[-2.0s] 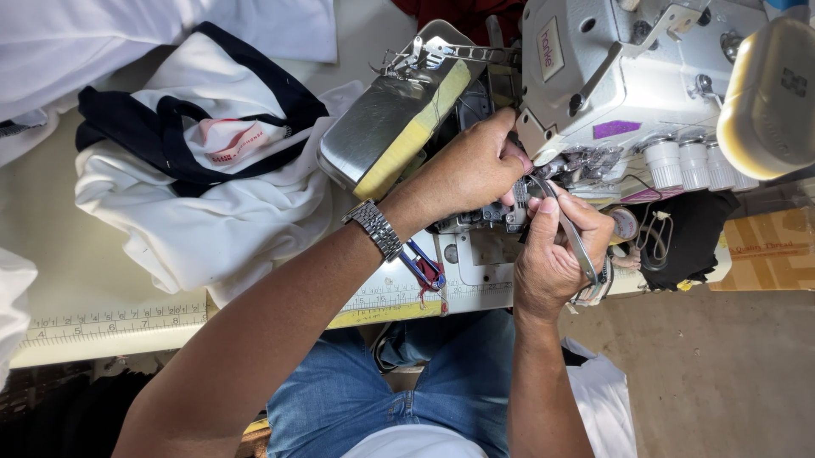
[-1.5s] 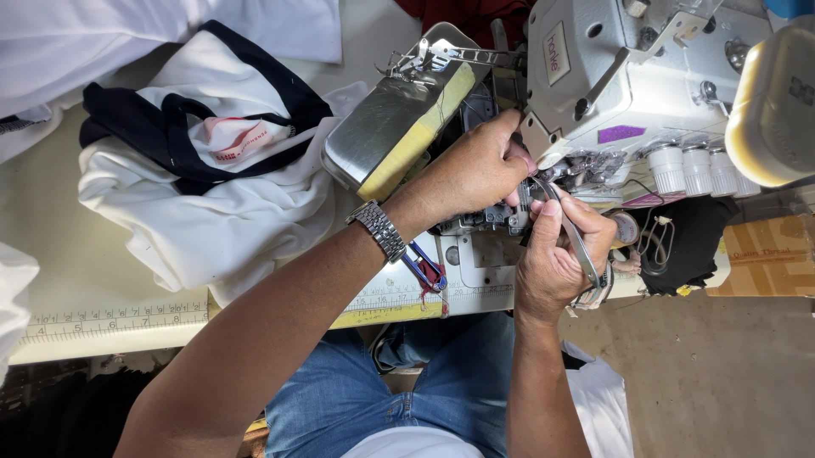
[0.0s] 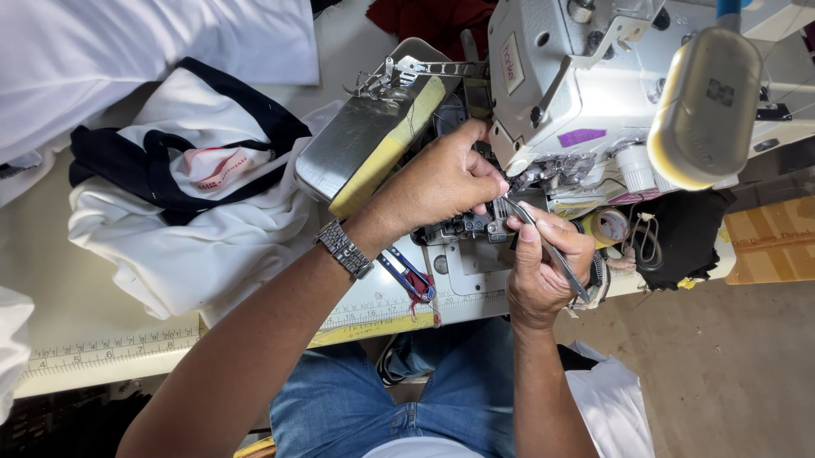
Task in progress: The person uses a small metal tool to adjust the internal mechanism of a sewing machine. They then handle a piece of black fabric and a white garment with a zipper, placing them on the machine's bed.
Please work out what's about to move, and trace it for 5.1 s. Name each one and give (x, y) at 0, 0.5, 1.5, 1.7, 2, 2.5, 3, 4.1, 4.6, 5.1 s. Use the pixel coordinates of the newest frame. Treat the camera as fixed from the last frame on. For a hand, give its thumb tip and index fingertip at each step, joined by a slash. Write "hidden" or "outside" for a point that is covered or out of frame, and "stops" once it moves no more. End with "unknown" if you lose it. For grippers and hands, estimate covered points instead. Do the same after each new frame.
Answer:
metal tweezers: (550, 251) (550, 251) (578, 248) (581, 250) (593, 270) (598, 348) (582, 341) (578, 330) (565, 258) (550, 239)
left hand: (496, 190)/(500, 141) (498, 185)/(501, 142) (488, 203)/(493, 178) (512, 228)/(515, 204) (532, 229)/(538, 223) (538, 262)/(539, 269) (528, 257)/(535, 263) (500, 235)/(530, 215) (458, 178)/(479, 155) (484, 154)/(498, 124)
right hand: (529, 224)/(540, 227) (527, 227)/(539, 227) (561, 227)/(571, 225) (565, 231)/(573, 229) (577, 251)/(588, 247) (577, 323)/(584, 311) (561, 314)/(568, 302) (552, 302)/(551, 291) (541, 230)/(540, 216) (530, 209)/(530, 196)

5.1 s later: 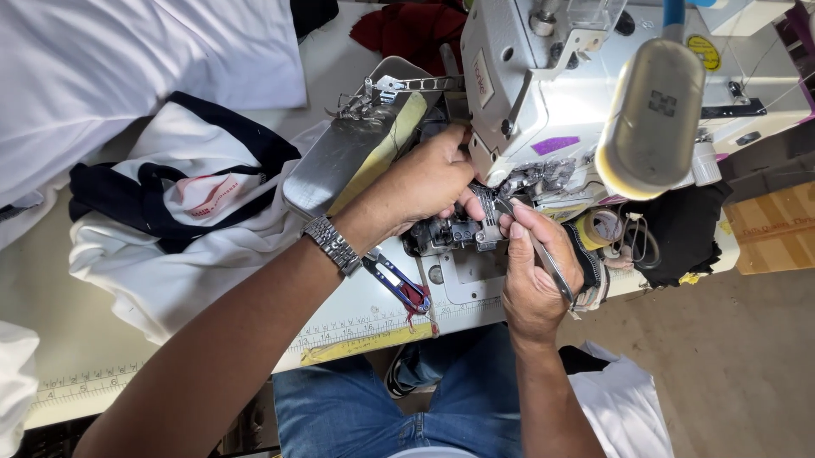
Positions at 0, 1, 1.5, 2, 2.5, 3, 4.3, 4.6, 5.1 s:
left hand: (470, 170)/(483, 139) (473, 163)/(487, 149) (472, 165)/(484, 148) (474, 172)/(488, 151) (480, 185)/(489, 154) stops

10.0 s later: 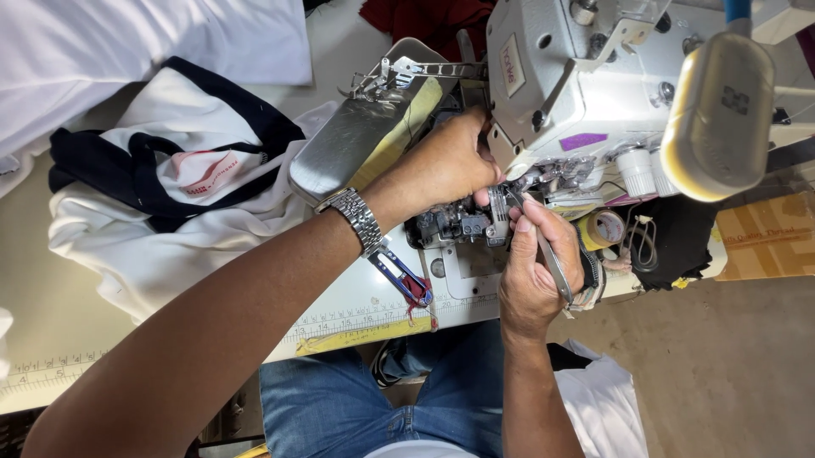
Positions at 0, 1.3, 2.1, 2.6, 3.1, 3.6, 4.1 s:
metal tweezers: (545, 248) (560, 265) (557, 378) (589, 395) (534, 364) (545, 333) hidden
metal presser foot arm: (399, 73) (399, 73) (399, 73) (399, 73) (404, 75) (488, 202) (495, 206)
left hand: (499, 174)/(505, 147) (466, 161)/(478, 143) (471, 187)/(467, 172) (425, 108)/(420, 45) (391, 64)/(403, 71) (488, 178)/(484, 152) outside
right hand: (528, 218)/(530, 206) (542, 243)/(549, 228) (536, 361)/(536, 344) (573, 375)/(554, 351) (517, 358)/(503, 335) (527, 325)/(514, 306) (501, 230)/(515, 231)

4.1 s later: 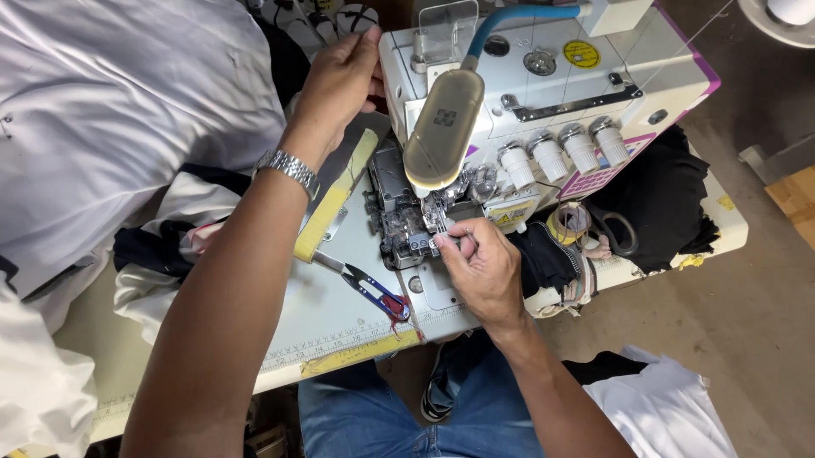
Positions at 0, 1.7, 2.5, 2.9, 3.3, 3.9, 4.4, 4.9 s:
blue thread snips with red string: (376, 293) (376, 293) (376, 293) (367, 317) (801, 153) (702, 40) stops
metal machine cover plate with yellow tape: (334, 188) (334, 188) (334, 188) (334, 188) (334, 181) (385, 188) (386, 194) (391, 189)
right hand: (439, 238)/(451, 236) (655, 119)/(662, 124) (425, 331)/(425, 322) (401, 335)/(392, 319) (783, 191)/(791, 167) (615, 273)/(605, 267) (517, 293)/(519, 275) (505, 370)/(500, 355)

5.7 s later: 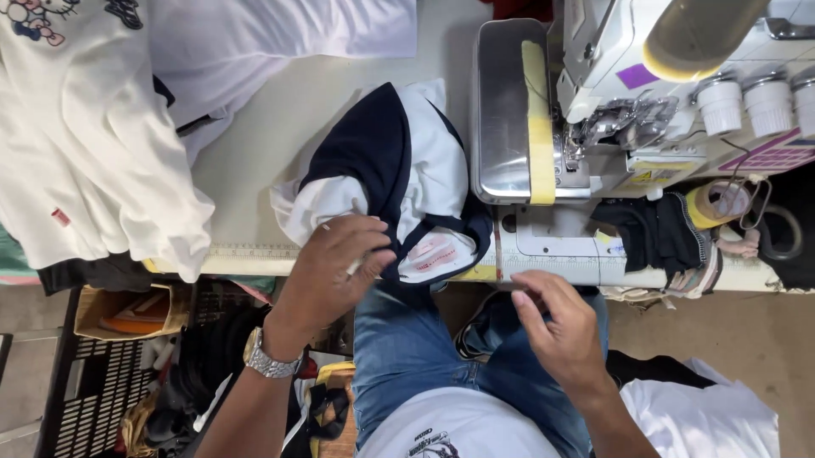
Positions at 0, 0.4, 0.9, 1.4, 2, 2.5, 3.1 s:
white and navy shirt with red neck label: (382, 184) (380, 178) (389, 194) (388, 202) (394, 201) (411, 208) (416, 214)
white shirt with cartoon print: (89, 140) (89, 140) (89, 140) (89, 140) (121, 69) (149, 157) (238, 211)
left hand: (391, 258)/(389, 244) (374, 223)/(376, 197) (324, 198)/(330, 200) (382, 211)/(389, 219) outside (334, 159)/(333, 159) (287, 135)/(283, 88)
right hand: (518, 294)/(513, 277) (520, 233)/(515, 221) (529, 237)/(521, 233) (504, 254)/(488, 243) (484, 266)/(478, 235) (479, 275)/(463, 259) (486, 298)/(479, 275)

